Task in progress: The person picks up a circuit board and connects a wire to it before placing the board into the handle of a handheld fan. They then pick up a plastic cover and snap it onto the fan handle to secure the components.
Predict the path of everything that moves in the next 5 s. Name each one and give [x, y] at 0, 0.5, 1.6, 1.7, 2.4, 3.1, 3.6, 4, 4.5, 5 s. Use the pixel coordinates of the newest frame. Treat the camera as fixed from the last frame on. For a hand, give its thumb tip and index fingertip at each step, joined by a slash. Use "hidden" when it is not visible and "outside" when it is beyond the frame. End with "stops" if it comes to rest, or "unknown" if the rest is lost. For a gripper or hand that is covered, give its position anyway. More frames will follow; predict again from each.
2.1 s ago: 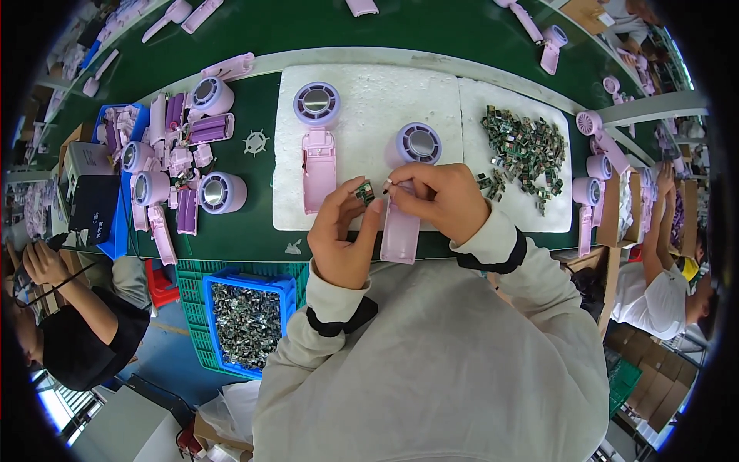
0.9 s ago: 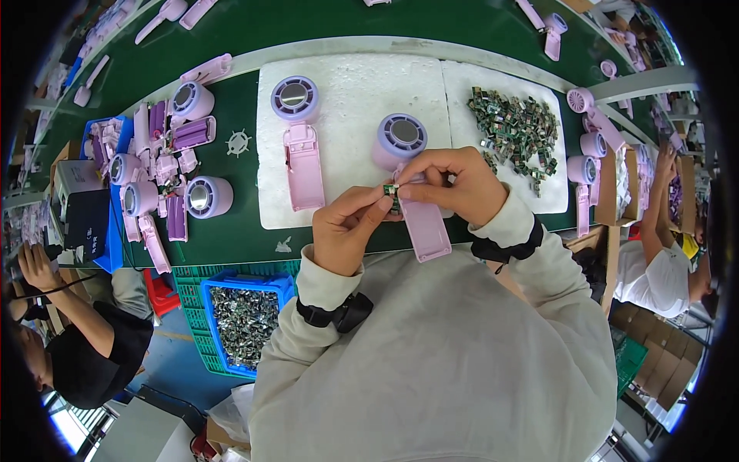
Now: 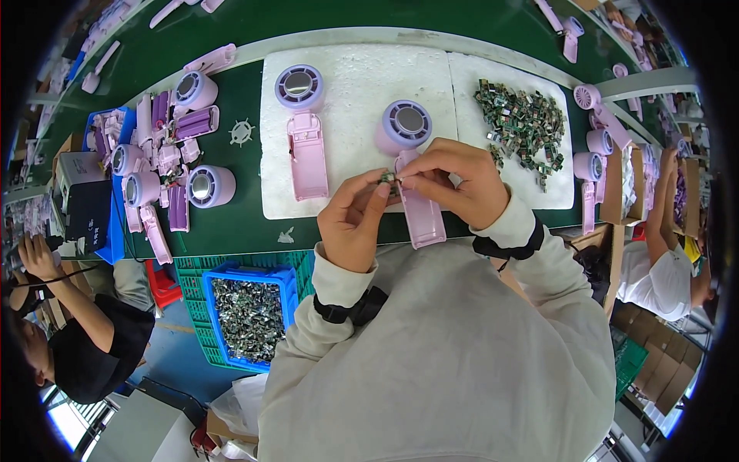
pink handheld fan with open handle: [413, 176] [420, 171] [426, 170] [425, 169] [465, 63] outside stops
pink handheld fan with open handle: hidden hidden hidden hidden outside outside [463, 9] [423, 137] [412, 162] [411, 164]
small green circuit board: [388, 179] [389, 177] [396, 182] [396, 184] [410, 57] hidden hidden hidden hidden hidden
small green circuit board: hidden hidden hidden hidden hidden [404, 162] [381, 171] [385, 165] [379, 202] [388, 211]
left hand: [386, 192]/[385, 171] [386, 189]/[385, 166] [387, 200]/[388, 176] [386, 201]/[387, 176] [434, 189]/[426, 148] [409, 182]/[419, 151] [380, 180]/[383, 162] [375, 175]/[385, 159] [389, 200]/[396, 186] [406, 212]/[408, 199]
right hand: [415, 186]/[406, 174] [413, 183]/[412, 172] [409, 189]/[414, 182] [407, 191]/[413, 184] [421, 56]/[412, 56] [467, 16]/[482, 5] [480, 9]/[456, 14] [431, 177]/[413, 170] [399, 183]/[392, 167] [408, 181]/[391, 168]

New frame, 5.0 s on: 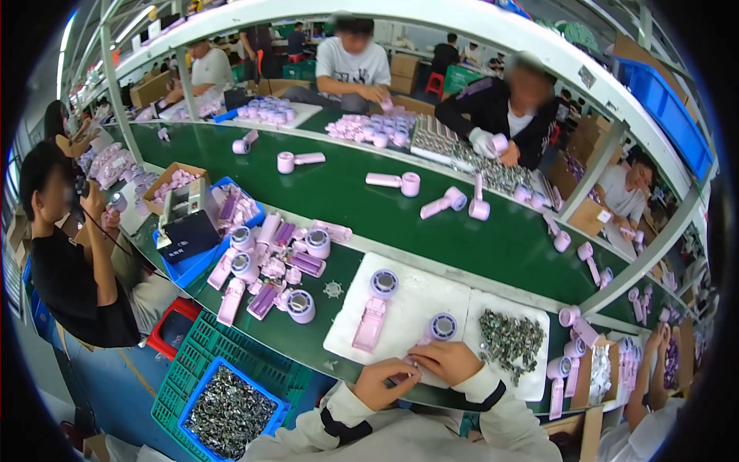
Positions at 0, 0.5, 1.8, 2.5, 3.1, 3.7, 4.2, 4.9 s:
small green circuit board: [401, 377] [409, 380] [401, 354] [397, 356] [404, 355] [407, 358] stops
left hand: [413, 381]/[417, 373] [410, 389]/[416, 372] [407, 361]/[405, 344] [398, 362]/[397, 347] [398, 363]/[402, 348] [399, 364]/[406, 350] [405, 368]/[414, 358] [405, 362]/[410, 349]

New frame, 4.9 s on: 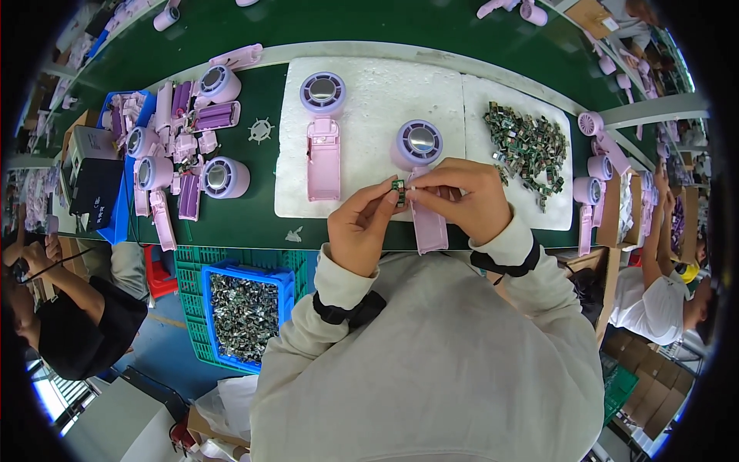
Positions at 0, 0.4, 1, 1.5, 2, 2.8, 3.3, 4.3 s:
pink handheld fan with open handle: [424, 185] [415, 190] [416, 183] [424, 187] [422, 187] [460, 123] [496, 0] [517, 8]
pink handheld fan with open handle: hidden hidden hidden hidden hidden outside outside [500, 84]
small green circuit board: [398, 189] [392, 187] [394, 185] [404, 193] [405, 191] [460, 98] hidden hidden
small green circuit board: hidden hidden hidden hidden hidden hidden [480, 185] [396, 194]
left hand: [393, 200]/[395, 179] [384, 198]/[384, 179] [387, 200]/[387, 178] [393, 208]/[396, 186] [394, 209]/[398, 185] [433, 196]/[432, 162] [467, 206]/[482, 186] [393, 208]/[392, 191]
right hand: [416, 199]/[415, 188] [410, 213]/[406, 199] [413, 192]/[409, 181] [426, 201]/[422, 190] [413, 203]/[415, 193] [466, 105]/[468, 105] [488, 6]/[500, 4] [518, 127]/[522, 117]

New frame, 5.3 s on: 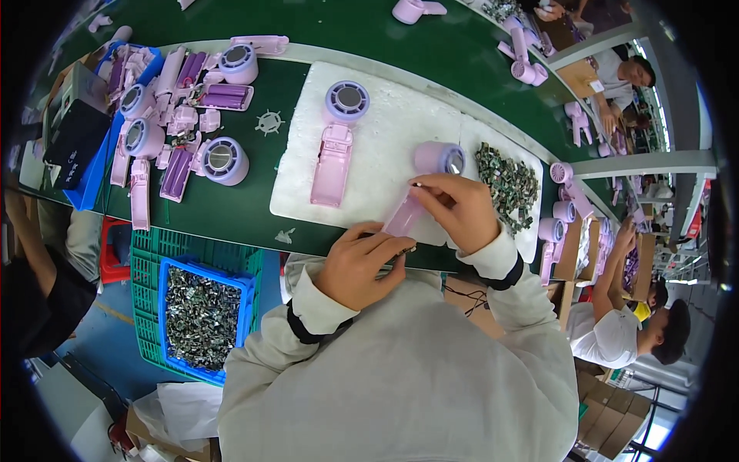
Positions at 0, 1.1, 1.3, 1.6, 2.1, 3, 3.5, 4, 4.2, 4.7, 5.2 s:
pink handheld fan with open handle: [423, 187] [412, 202] [413, 202] [415, 201] [412, 205] [421, 204] [427, 208] [432, 202] stops
small green circuit board: [408, 248] [382, 190] [382, 201] [385, 202] [382, 211] [394, 205] [407, 205] [397, 199] [396, 200] [403, 204] [405, 206]
left hand: [396, 259]/[412, 243] [387, 204]/[388, 180] [383, 215]/[381, 190] [391, 214]/[387, 194] [385, 217]/[382, 195] [384, 219]/[392, 190] [392, 219]/[402, 190] [391, 207]/[396, 188] [390, 208]/[395, 190] [392, 215]/[398, 193] [386, 221]/[399, 198]
right hand: [417, 198]/[415, 185] [406, 212]/[399, 198] [403, 219]/[397, 205] [406, 221]/[399, 208] [401, 219]/[394, 206] [408, 215]/[408, 202] [410, 217]/[414, 207] [418, 215]/[417, 195] [414, 216]/[409, 204] [423, 214]/[421, 202] [415, 219]/[419, 210]

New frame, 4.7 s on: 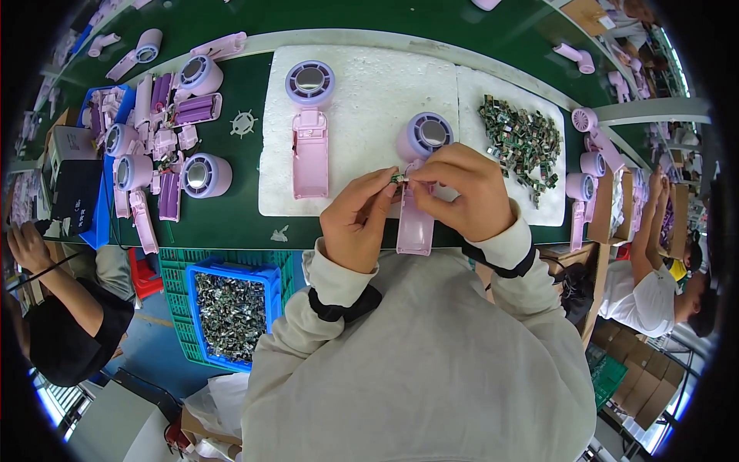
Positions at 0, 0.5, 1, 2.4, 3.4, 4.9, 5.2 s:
pink handheld fan with open handle: [420, 181] [423, 174] [414, 56] outside stops
pink handheld fan with open handle: [486, 3] [486, 3] [486, 3] [431, 164] [434, 160] [422, 176] [424, 178]
small green circuit board: hidden hidden hidden [395, 216] [428, 210] [386, 201] [390, 181]
left hand: [389, 192]/[391, 168] [385, 198]/[393, 173] [418, 172]/[407, 129] [387, 241]/[394, 223] [425, 228]/[440, 217] [393, 214]/[387, 190] [381, 193]/[384, 162]
right hand: [423, 187]/[417, 174] [416, 193]/[417, 183] [412, 72]/[419, 66] [471, 170]/[439, 136] [438, 138]/[440, 112] [412, 187]/[405, 173] [414, 189]/[407, 176]

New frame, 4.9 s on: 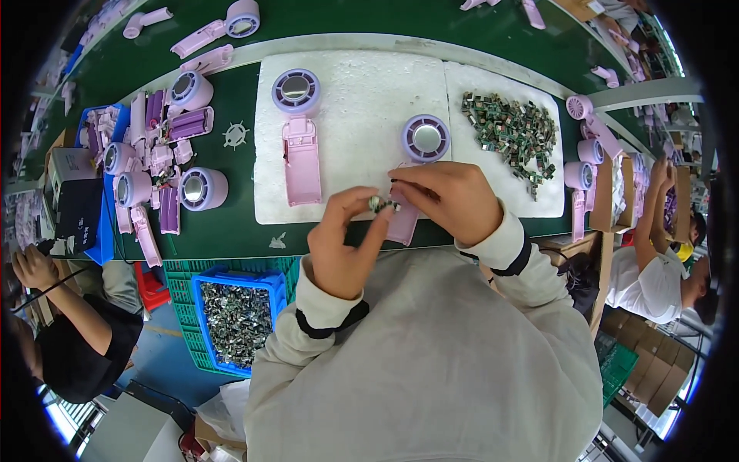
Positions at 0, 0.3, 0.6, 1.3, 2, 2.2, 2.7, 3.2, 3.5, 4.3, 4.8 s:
pink handheld fan with open handle: [413, 178] [415, 180] [415, 190] [422, 191] [427, 196] [424, 189] [424, 187] [425, 186] [423, 186] [424, 185] [426, 178]
small green circuit board: [380, 204] [383, 184] [383, 190] [392, 192] [401, 197] [395, 191] [395, 193] [396, 190] [398, 190] [405, 191] [406, 168]
left hand: [387, 217]/[380, 193] [375, 197]/[375, 166] [380, 203]/[383, 177] [385, 207]/[391, 181] [391, 211]/[398, 192] [386, 205]/[392, 184] [389, 200]/[393, 180] [390, 199]/[393, 177] [391, 201]/[394, 179] [391, 209]/[402, 185] [398, 191]/[400, 154]
right hand: [406, 189]/[398, 175] [407, 190]/[400, 178] [406, 199]/[403, 189] [409, 202]/[408, 190] [420, 215]/[417, 201] [420, 219]/[406, 206] [421, 214]/[410, 200] [415, 198]/[413, 186] [416, 194]/[415, 182] [416, 205]/[415, 194] [429, 173]/[426, 158]

